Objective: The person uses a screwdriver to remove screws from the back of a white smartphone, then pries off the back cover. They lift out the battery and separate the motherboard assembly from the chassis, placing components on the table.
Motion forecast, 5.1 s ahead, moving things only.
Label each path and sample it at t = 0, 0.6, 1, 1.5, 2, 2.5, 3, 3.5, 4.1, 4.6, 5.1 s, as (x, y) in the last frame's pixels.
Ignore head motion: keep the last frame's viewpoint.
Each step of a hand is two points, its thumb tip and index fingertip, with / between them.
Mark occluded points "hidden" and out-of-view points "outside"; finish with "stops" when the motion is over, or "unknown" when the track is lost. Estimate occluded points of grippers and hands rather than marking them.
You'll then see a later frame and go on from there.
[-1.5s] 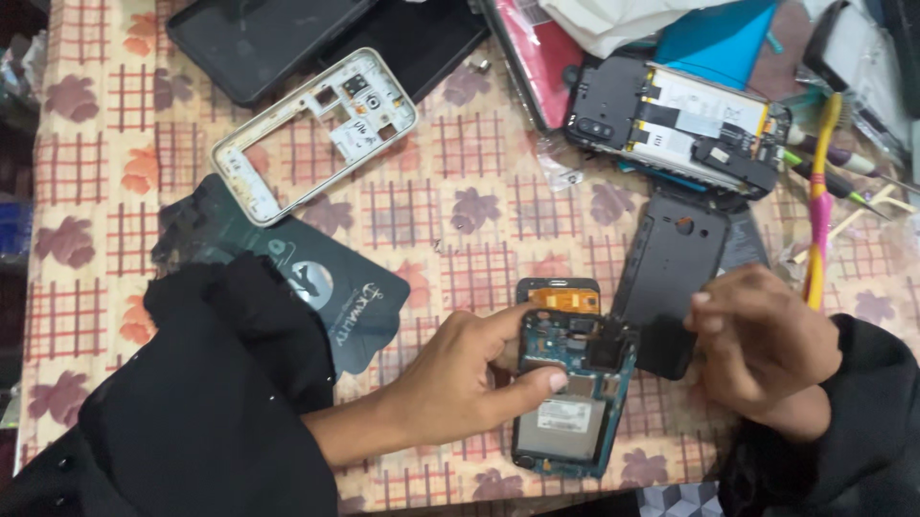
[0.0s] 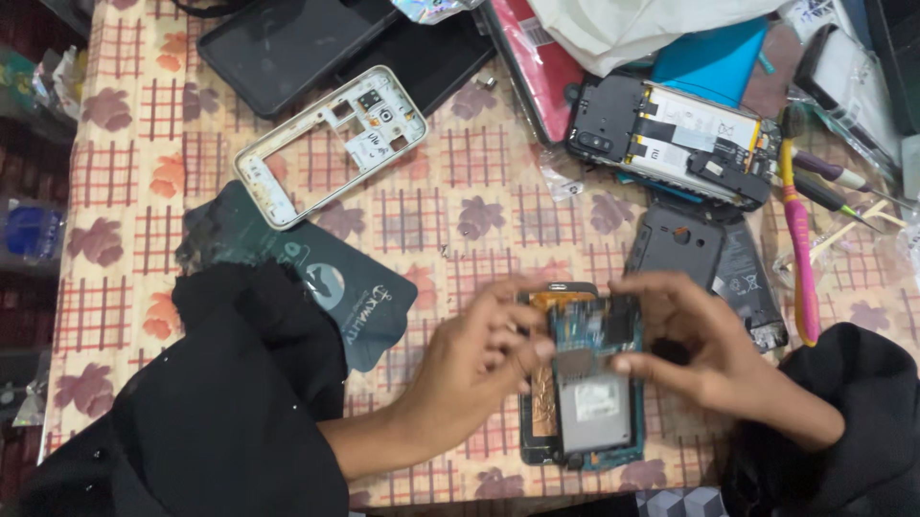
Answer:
phone chassis with blue motherboard: (597, 382) (578, 373) (570, 373) (570, 379) (570, 377) (566, 376) (559, 375) stops
left hand: (547, 349)/(543, 294) (524, 323)/(524, 273) (518, 317)/(523, 265) (519, 319)/(520, 255) (518, 322)/(526, 259) (531, 316)/(528, 292) (524, 310)/(528, 292) (530, 319)/(531, 295) (531, 318)/(540, 279) (535, 318)/(544, 289) (526, 317)/(535, 296)
right hand: (618, 364)/(610, 286) (610, 355)/(597, 279) (598, 358)/(594, 285) (593, 365)/(591, 298) (575, 379)/(584, 298) (578, 480)/(553, 435) (596, 458)/(546, 459) (593, 473)/(540, 457) (589, 485)/(544, 463) (569, 478)/(549, 454) (557, 480)/(543, 455)

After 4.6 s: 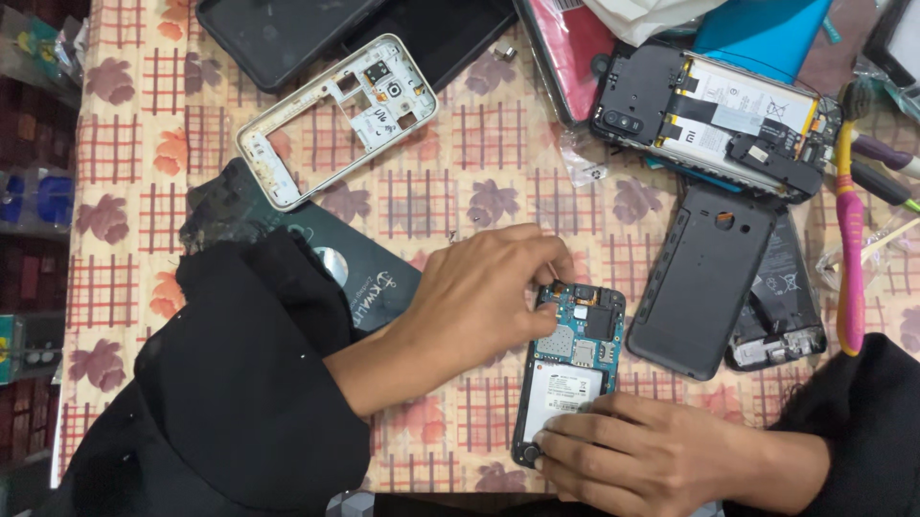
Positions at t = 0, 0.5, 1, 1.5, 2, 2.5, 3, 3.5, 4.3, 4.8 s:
left hand: (547, 310)/(559, 279) (537, 308)/(548, 286) stops
right hand: (574, 481)/(553, 455) (561, 483)/(547, 455) (566, 480)/(540, 458) (568, 480)/(545, 459) (578, 485)/(546, 457) (576, 486)/(542, 462) (566, 481)/(543, 460) (554, 484)/(535, 456) (567, 480)/(537, 455) (566, 482)/(537, 458)

